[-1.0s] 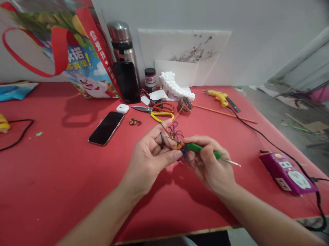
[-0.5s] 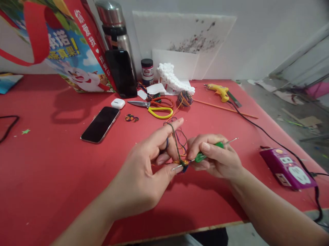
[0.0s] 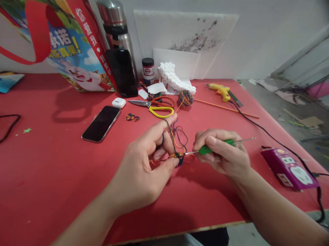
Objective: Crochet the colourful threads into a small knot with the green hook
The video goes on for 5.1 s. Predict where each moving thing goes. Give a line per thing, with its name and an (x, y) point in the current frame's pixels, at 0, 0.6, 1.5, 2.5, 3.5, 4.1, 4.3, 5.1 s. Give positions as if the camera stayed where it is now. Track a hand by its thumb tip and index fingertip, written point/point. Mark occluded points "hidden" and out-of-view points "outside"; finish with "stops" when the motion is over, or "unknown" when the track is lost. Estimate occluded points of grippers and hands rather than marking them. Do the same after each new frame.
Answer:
green-handled crochet hook: (216, 146) (214, 146) (214, 146) (212, 151) (196, 176) (218, 164) (220, 153) (218, 150)
small crocheted knot of colourful threads: (179, 158) (176, 153) (176, 153) (174, 148) (173, 144) (172, 143) (174, 148) (188, 160)
left hand: (180, 155)/(178, 115) (178, 151)/(175, 115) (178, 151)/(173, 115) (181, 149)/(171, 115) (174, 138)/(176, 110) (166, 143)/(183, 108) (168, 147)/(194, 115) (194, 156)/(197, 118)
right hand: (206, 138)/(196, 148) (202, 135)/(192, 145) (200, 136)/(192, 145) (197, 142)/(186, 148) (179, 163)/(175, 151) (191, 152)/(184, 154) (194, 146)/(192, 155) (205, 144)/(197, 154)

